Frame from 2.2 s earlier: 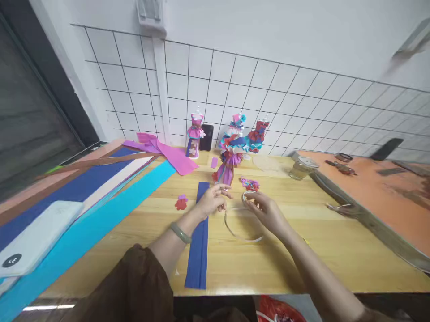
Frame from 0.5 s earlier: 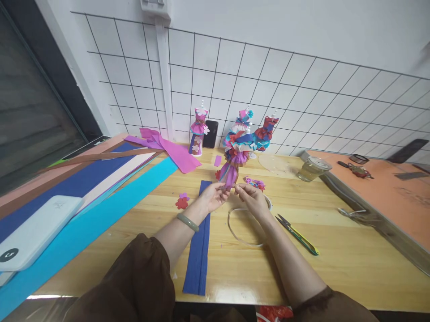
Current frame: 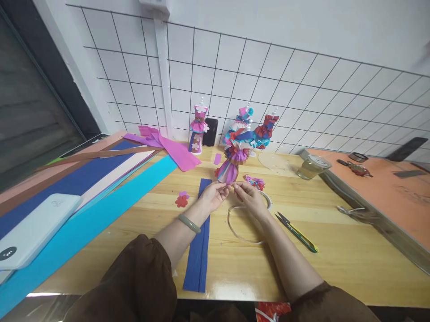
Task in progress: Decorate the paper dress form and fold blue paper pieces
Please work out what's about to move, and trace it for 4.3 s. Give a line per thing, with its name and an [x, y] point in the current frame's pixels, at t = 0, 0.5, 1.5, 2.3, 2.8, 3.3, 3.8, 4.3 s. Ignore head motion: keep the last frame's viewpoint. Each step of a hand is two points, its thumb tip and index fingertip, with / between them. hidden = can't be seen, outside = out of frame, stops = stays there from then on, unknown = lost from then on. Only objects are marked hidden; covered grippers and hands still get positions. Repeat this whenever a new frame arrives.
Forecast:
right hand: [235, 186]/[231, 187] [235, 185]/[232, 189] [233, 184]/[234, 192] [233, 184]/[231, 190] [233, 185]/[232, 191] [235, 184]/[232, 189] [242, 181]/[239, 183] [238, 184]/[233, 181]

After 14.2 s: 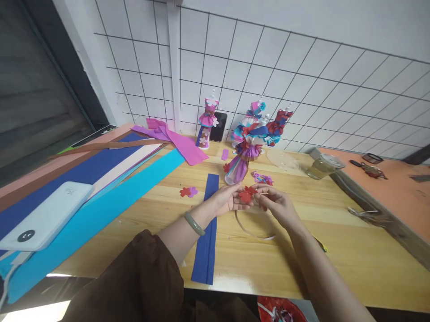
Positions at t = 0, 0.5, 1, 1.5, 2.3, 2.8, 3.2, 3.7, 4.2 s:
red paper flower: [249, 193] [244, 191] [245, 194] [254, 191] [251, 193] [247, 193] [246, 192] [251, 198] [254, 203]
red paper flower: [245, 199] [246, 200] [247, 201] [247, 202] [249, 208] [245, 205] [246, 204] [249, 210] [250, 215]
small black thread snips: [294, 220] [294, 220] [294, 220] [294, 220] [294, 220] [294, 220] [301, 219] [264, 213] [259, 213]
left hand: [243, 184]/[249, 192] [247, 194]/[246, 188] [250, 195]/[247, 193] [253, 199]/[251, 196] [251, 203]/[250, 200] [248, 197]/[245, 198] [247, 197]/[243, 197] [252, 203]/[249, 203] [253, 208]/[253, 208]
right hand: [258, 196]/[256, 196] [259, 195]/[255, 183] [247, 200]/[246, 189] [256, 192]/[254, 195] [255, 194]/[250, 193] [288, 209]/[287, 204] [313, 233]/[307, 228] [271, 216]/[266, 224] [263, 216]/[256, 219]

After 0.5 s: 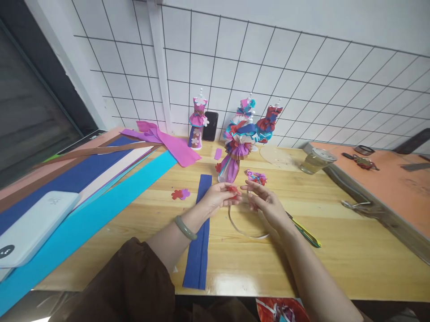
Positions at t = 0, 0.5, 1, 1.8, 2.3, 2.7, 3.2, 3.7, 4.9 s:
red paper flower: [235, 191] [236, 193] [246, 190] [242, 193] [238, 192] [238, 192] [242, 197] [246, 202] [244, 198]
red paper flower: [237, 199] [238, 200] [239, 201] [241, 207] [237, 204] [238, 204] [241, 210] stops
small black thread snips: [295, 222] [295, 222] [295, 222] [295, 222] [295, 222] [294, 216] [255, 212] [250, 213] [250, 211]
left hand: [238, 193]/[238, 187] [241, 194]/[239, 192] [244, 198]/[242, 196] [243, 202]/[242, 199] [239, 197]/[237, 198] [238, 196]/[235, 196] [243, 202]/[241, 202] stops
right hand: [250, 194]/[247, 182] [239, 200]/[238, 189] [247, 191]/[246, 194] [246, 193]/[242, 192] [280, 206]/[280, 201] [307, 229]/[300, 224] [262, 215]/[258, 223] [254, 215]/[249, 218] [257, 217]/[251, 217]

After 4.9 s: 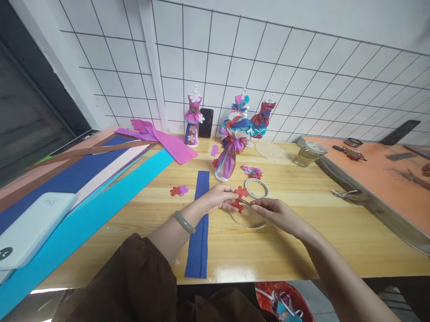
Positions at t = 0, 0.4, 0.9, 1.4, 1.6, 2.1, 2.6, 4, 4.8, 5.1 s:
red paper flower: [241, 191] [239, 188] [238, 187] [235, 184] [239, 180] [237, 184] [235, 185] [228, 181] [226, 176] [226, 176]
red paper flower: [238, 206] [237, 203] [233, 203] [231, 199] [225, 194] [204, 191] [185, 188] stops
small black thread snips: [247, 203] [269, 202] [283, 205] stops
magenta crepe paper sheet: [173, 145] [173, 145] [173, 145] [173, 145] [173, 145] [173, 145] [170, 137] [177, 133] stops
left hand: [240, 197]/[240, 198] [240, 193]/[238, 194] [240, 192]/[238, 193] [238, 189]/[238, 190] [231, 183]/[230, 186] [194, 173]/[191, 175] [189, 170]/[189, 166] [223, 176]/[222, 174] stops
right hand: [253, 208]/[248, 210] [275, 210]/[271, 208] [270, 201]/[267, 192] [240, 182]/[238, 182] [243, 179]/[242, 180] [241, 183]/[239, 181] [240, 185]/[238, 184] [233, 182]/[232, 180] [228, 175]/[230, 175] [228, 175]/[230, 175]

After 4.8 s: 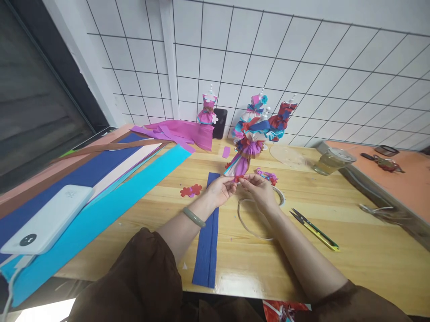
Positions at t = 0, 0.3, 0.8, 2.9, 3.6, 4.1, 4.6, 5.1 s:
left hand: [234, 178]/[234, 177] [234, 179]/[234, 177] [233, 177]/[232, 176] [228, 177]/[225, 173] [221, 170]/[225, 174] [230, 180]/[228, 172] stops

